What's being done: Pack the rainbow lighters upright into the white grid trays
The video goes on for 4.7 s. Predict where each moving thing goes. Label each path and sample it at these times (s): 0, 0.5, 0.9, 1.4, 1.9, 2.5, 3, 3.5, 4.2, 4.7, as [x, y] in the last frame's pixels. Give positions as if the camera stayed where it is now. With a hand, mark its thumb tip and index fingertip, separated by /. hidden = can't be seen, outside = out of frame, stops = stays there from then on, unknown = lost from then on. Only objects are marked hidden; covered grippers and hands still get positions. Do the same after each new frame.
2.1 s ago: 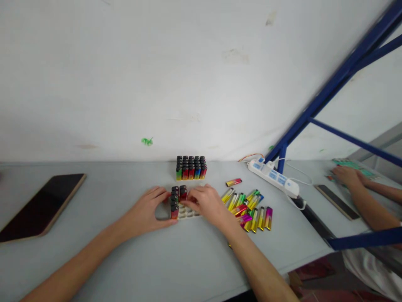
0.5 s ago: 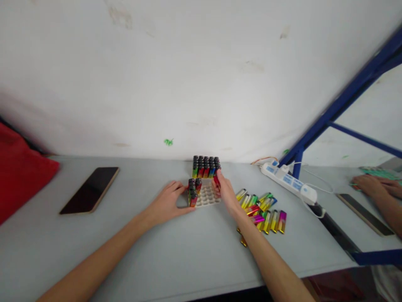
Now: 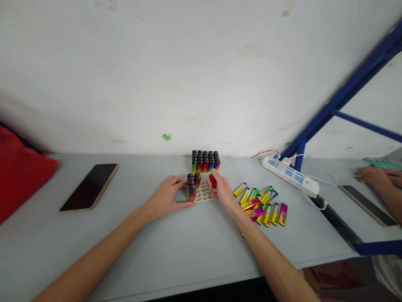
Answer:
red and gold lighter: [213, 181] [207, 184] [203, 187] [197, 187] stops
silver and gold lighter: hidden hidden hidden hidden hidden hidden [242, 176] [215, 174] [212, 182] [212, 180]

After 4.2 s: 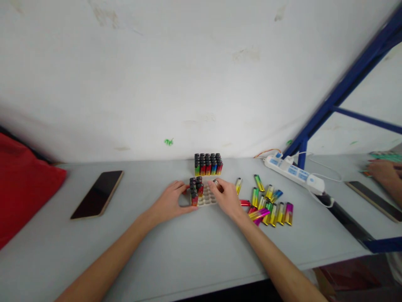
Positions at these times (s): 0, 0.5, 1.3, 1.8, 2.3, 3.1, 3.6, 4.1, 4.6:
silver and gold lighter: [215, 184] [216, 182] [203, 194] stops
silver and gold lighter: [281, 213] [281, 213] [281, 213] [281, 213] [281, 213] [278, 200] [271, 180] [216, 172] [217, 180]
right hand: [208, 182]/[218, 194] [209, 182]/[216, 191] [199, 197]/[202, 197] [233, 187]/[230, 186] [235, 195]/[235, 183] [272, 195]/[271, 194] [265, 172]/[262, 177] [213, 167]/[222, 183] [210, 179]/[219, 190]

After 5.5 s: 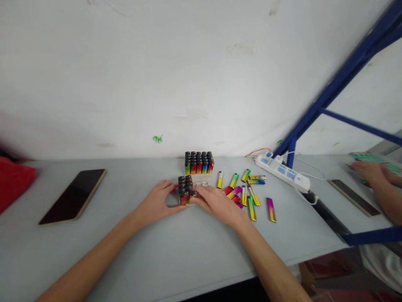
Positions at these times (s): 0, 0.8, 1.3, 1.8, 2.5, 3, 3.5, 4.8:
silver and gold lighter: [258, 177] [258, 177] [255, 179] [253, 160] [229, 171] [209, 179] [208, 183] [194, 184]
right hand: [188, 201]/[191, 199] [212, 175]/[213, 184] [260, 180]/[255, 179] [257, 162]/[256, 160] unknown

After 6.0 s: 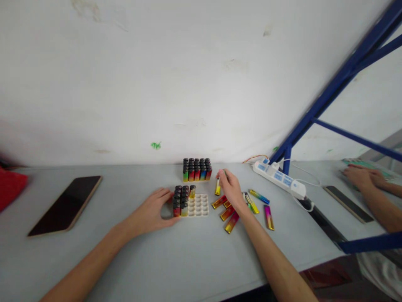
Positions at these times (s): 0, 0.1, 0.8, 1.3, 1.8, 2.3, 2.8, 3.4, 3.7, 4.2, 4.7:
green and gold lighter: [225, 174] [220, 181] [212, 190] [209, 186] [198, 193] [195, 194] stops
silver and gold lighter: [218, 187] [218, 187] [218, 187] [218, 187] [218, 187] [218, 187] [218, 187] [218, 187] [218, 186] [216, 183] [207, 193]
right hand: [219, 170]/[217, 180] [210, 174]/[216, 188] [203, 188]/[209, 196] [203, 184]/[205, 191] [194, 193]/[201, 199] [190, 198]/[193, 198] [189, 198]/[195, 200] [222, 177]/[223, 175] [214, 182]/[215, 180] [209, 177]/[207, 186] [201, 193]/[210, 200]

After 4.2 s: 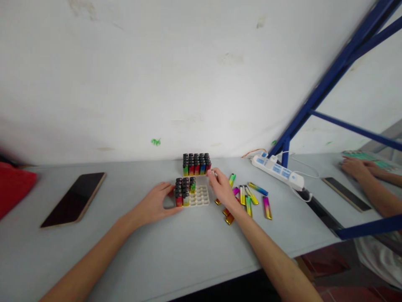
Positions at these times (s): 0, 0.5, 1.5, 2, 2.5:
silver and gold lighter: [214, 174] [206, 184] [196, 191] [193, 193] [193, 193]
green and gold lighter: [231, 180] [231, 180] [231, 180] [231, 180] [224, 173]
right hand: [208, 170]/[207, 180] [200, 186]/[210, 192] [192, 195]/[197, 196] [232, 171]/[237, 168] [219, 166]/[218, 170]

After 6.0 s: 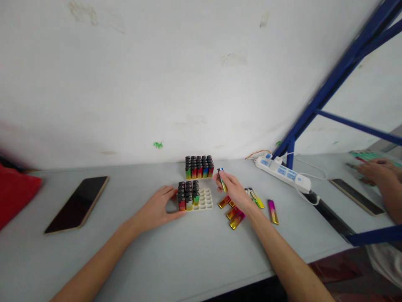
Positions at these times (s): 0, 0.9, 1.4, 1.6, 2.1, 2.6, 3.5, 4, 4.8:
blue and gold lighter: [222, 180] [218, 187] [210, 197] [203, 200] [199, 200] [197, 202] stops
silver and gold lighter: [257, 199] [257, 199] [257, 199] [257, 199] [257, 199] [252, 191] [245, 178] [210, 184] [214, 183]
right hand: [218, 170]/[216, 182] [207, 182]/[215, 193] [199, 192]/[212, 202] [195, 199]/[205, 206] [190, 207]/[199, 204] [233, 181]/[234, 187] [238, 176]/[242, 175] [202, 183]/[213, 195] [206, 183]/[214, 193]

